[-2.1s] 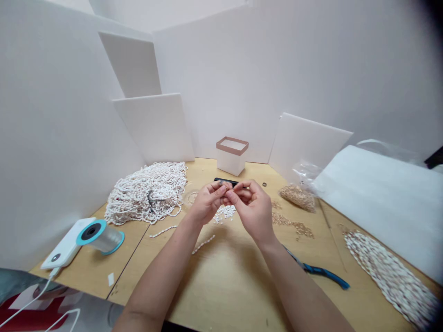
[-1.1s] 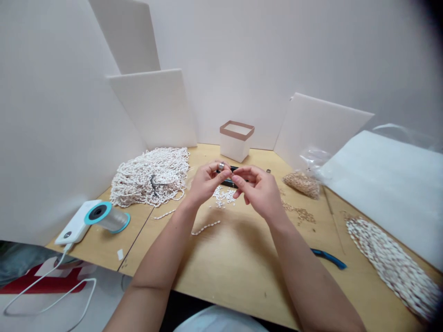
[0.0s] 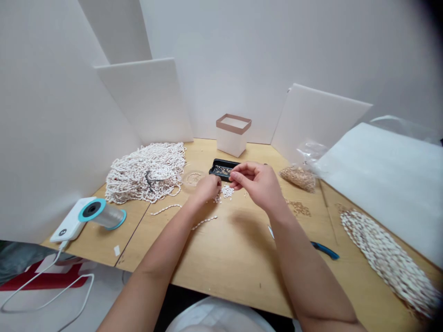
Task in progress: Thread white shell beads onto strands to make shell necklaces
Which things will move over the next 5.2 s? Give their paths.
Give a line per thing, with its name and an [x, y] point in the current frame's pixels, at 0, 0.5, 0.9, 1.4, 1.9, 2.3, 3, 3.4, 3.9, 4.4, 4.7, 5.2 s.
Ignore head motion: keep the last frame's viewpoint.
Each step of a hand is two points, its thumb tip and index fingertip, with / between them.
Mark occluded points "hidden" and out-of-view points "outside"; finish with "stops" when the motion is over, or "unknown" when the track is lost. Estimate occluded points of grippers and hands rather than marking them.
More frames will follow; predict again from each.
partly threaded white shell bead strand: [201, 222] [197, 224] [197, 225] [197, 224] [198, 224] [197, 225] [195, 226] stops

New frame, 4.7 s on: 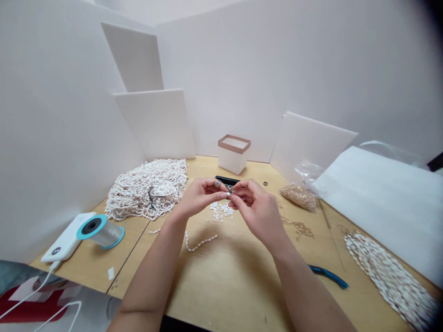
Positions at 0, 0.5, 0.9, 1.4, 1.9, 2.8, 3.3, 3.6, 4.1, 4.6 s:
partly threaded white shell bead strand: [197, 246] [197, 246] [197, 248] [199, 247] [199, 245] [201, 232] [191, 250] stops
left hand: [230, 196]/[228, 195] [230, 194]/[227, 196] [229, 190]/[225, 191] [232, 203]/[234, 207] [216, 221]/[216, 229] [205, 225]/[202, 227] [200, 193]/[200, 191] unknown
right hand: [232, 196]/[234, 192] [232, 197]/[230, 196] [230, 203]/[226, 198] [235, 193]/[235, 196] [249, 184]/[251, 188] [230, 208]/[234, 212] stops

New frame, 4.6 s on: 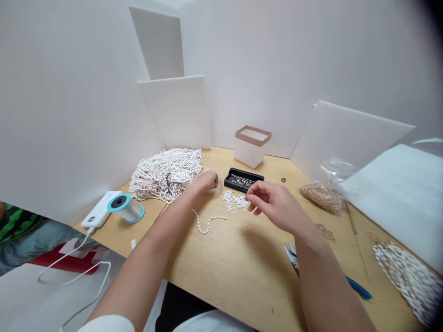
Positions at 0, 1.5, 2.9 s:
partly threaded white shell bead strand: [204, 232] [214, 220] [214, 220]
left hand: [215, 186]/[216, 185] [242, 174]/[240, 166] [243, 174]/[240, 166]
right hand: [247, 196]/[249, 200] [248, 180]/[246, 185] [247, 182]/[246, 186]

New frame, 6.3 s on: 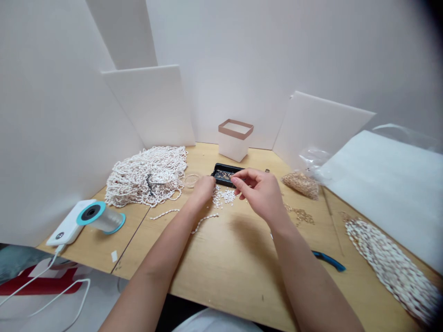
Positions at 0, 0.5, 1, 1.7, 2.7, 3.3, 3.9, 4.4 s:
partly threaded white shell bead strand: [201, 221] [200, 222] [200, 222] [196, 227] stops

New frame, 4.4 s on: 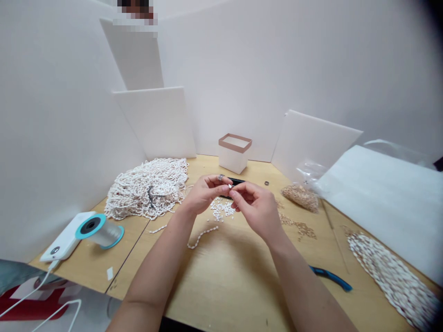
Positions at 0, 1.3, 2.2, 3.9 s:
partly threaded white shell bead strand: [198, 240] [198, 240] [198, 242] [184, 240]
left hand: [230, 189]/[231, 185] [232, 193]/[233, 193] [228, 196]/[230, 200] [198, 194]/[198, 194]
right hand: [233, 192]/[231, 195] [230, 194]/[237, 187] [242, 184]/[241, 187] [232, 198]/[233, 198]

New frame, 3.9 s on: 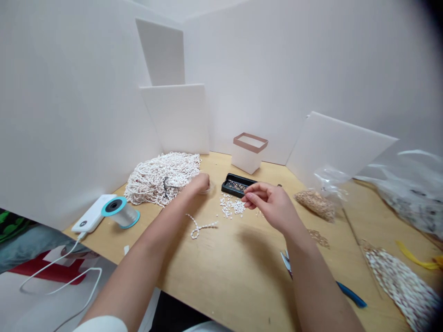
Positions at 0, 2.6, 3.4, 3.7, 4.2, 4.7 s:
partly threaded white shell bead strand: [197, 228] [181, 216] [179, 219] [179, 221] [201, 233] [201, 234]
left hand: [209, 189]/[209, 189] [229, 204]/[230, 205] [229, 202]/[230, 202] [228, 199]/[230, 201] [229, 202]/[230, 201] [228, 203]/[228, 201]
right hand: [246, 194]/[247, 195] [244, 215]/[246, 216] [238, 203]/[238, 204] [233, 207]/[234, 208] stops

